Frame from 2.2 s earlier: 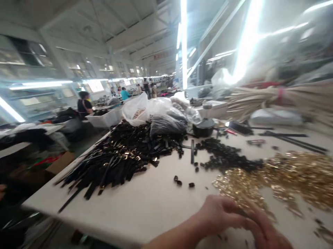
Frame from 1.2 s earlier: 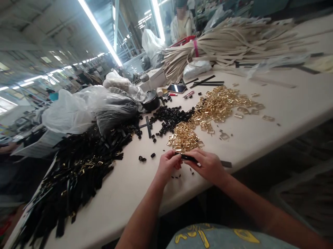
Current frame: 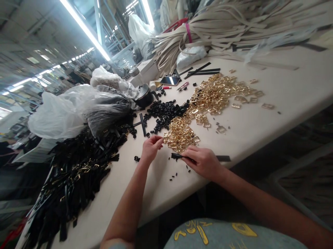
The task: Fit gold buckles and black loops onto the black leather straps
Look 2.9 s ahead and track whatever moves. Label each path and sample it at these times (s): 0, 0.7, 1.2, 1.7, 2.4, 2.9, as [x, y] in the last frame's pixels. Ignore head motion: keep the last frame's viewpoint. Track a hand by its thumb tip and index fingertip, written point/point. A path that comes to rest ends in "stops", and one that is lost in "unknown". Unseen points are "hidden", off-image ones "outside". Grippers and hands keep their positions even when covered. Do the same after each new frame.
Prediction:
black leather strap: [200, 158] [201, 157] [194, 159] [177, 158] [178, 152] [178, 152]
gold buckle: hidden [167, 137] [156, 148] [157, 149] [155, 147] [158, 147]
left hand: [166, 140]/[164, 142] [165, 137]/[165, 137] [153, 144]/[151, 144] [151, 145]/[151, 145] [154, 147]/[151, 146] [155, 144]/[156, 146]
right hand: [184, 157]/[183, 158] [183, 157]/[183, 158] [179, 158]/[179, 159] [165, 157]/[165, 158] [166, 149]/[166, 150] [167, 151]/[167, 151]

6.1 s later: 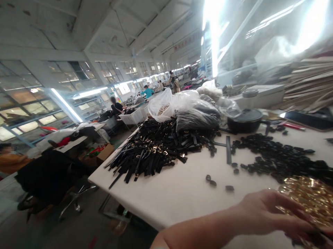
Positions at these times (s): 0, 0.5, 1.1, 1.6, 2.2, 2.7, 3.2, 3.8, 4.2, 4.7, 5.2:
black leather strap: hidden [323, 243] [302, 202] [314, 192] [288, 186] [277, 185] [281, 184] [280, 182] [281, 182] [271, 182] [274, 186]
gold buckle: hidden hidden [282, 205] [303, 214] [300, 219] [292, 217] [291, 214] [293, 214] [293, 212] [287, 210] [285, 212]

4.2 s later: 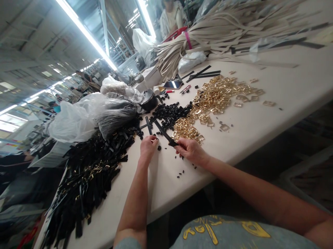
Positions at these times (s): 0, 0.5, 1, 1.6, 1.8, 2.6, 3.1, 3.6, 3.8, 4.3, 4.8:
black leather strap: [165, 133] [162, 137] [164, 137] [165, 138] [165, 138] [169, 138] [171, 136] [171, 137] [168, 137] [166, 140] [164, 140]
gold buckle: [174, 145] [173, 146] [173, 148] [167, 144] [167, 144] [174, 147] stops
small black loop: [147, 161] [147, 161] [147, 161] [147, 161] [147, 161] [148, 162] [160, 151] [168, 150] [169, 148] stops
left hand: [156, 140]/[157, 140] [170, 145]/[169, 146] [170, 145]/[167, 145] [168, 146]/[163, 138] [169, 146]/[163, 138] [146, 164]/[147, 163] [158, 150]/[158, 154] [167, 148]/[165, 149] [169, 149]/[167, 147] [169, 152]/[168, 148] [174, 152]/[172, 149]
right hand: [175, 147]/[177, 150] [174, 148]/[176, 152] [174, 148]/[174, 149] [172, 149]/[169, 143] [173, 149]/[169, 144] [173, 150]/[172, 150] [173, 150]/[171, 149] [173, 151]/[171, 150] [174, 150]/[171, 149] [175, 153]/[172, 154] [176, 153]/[167, 138]

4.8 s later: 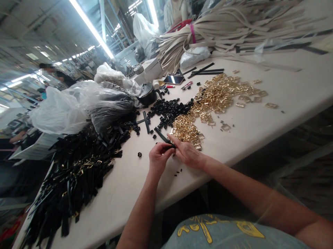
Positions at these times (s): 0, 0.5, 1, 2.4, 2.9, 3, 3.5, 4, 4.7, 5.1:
black leather strap: [164, 137] [167, 140] [161, 146] [160, 145] [55, 183] [42, 190] hidden hidden hidden hidden
left hand: [174, 150]/[171, 147] [172, 147]/[171, 147] [166, 144]/[170, 145] [170, 147]/[172, 144] [65, 176]/[63, 179] [52, 186]/[51, 185] [110, 148]/[109, 145] [144, 136]/[141, 133] [128, 138]/[125, 136] [131, 136]/[131, 135]
right hand: [175, 151]/[167, 135] [174, 146]/[169, 133] [176, 150]/[166, 137] [175, 147]/[169, 135] [176, 145]/[170, 138] [175, 146]/[169, 139] [173, 148]/[167, 146] [188, 121]/[184, 120] [143, 129]/[150, 125] [143, 125]/[145, 127]

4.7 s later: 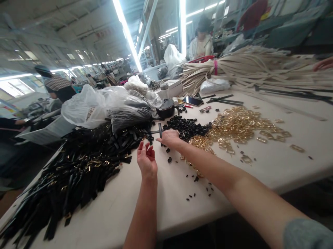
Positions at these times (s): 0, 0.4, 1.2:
black leather strap: [161, 132] [157, 133] [190, 160]
left hand: [145, 146]/[142, 142] [149, 144]/[147, 143] [174, 151]/[170, 147]
right hand: [157, 140]/[165, 138] [160, 136]/[161, 138] [188, 161]/[187, 157]

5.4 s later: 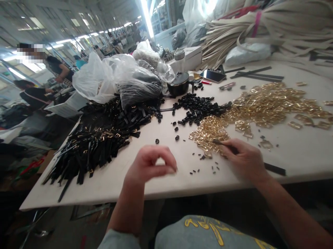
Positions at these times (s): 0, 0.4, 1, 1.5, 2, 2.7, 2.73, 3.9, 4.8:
black leather strap: [250, 157] [249, 157] [204, 127] [202, 131] [205, 135] [202, 127] [204, 124] [220, 117] [204, 125]
small black loop: [157, 141] [157, 141] [174, 128] [179, 130] hidden hidden hidden hidden hidden
gold buckle: hidden hidden hidden hidden hidden hidden hidden [186, 135] [172, 129]
left hand: [164, 151]/[161, 151] [156, 142]/[157, 141] [177, 127]/[173, 127] [178, 129]/[176, 128] [185, 136]/[183, 134] [178, 129]/[176, 131] [177, 129]/[175, 130] [189, 137]/[191, 133] [175, 128]/[171, 126]
right hand: [223, 146]/[221, 145] [223, 145]/[221, 145] [187, 125]/[187, 127] [186, 130]/[188, 134] [184, 135]/[181, 123] [192, 127]/[196, 129] [194, 125]/[197, 128] [208, 111]/[207, 113] [197, 124]/[195, 125]

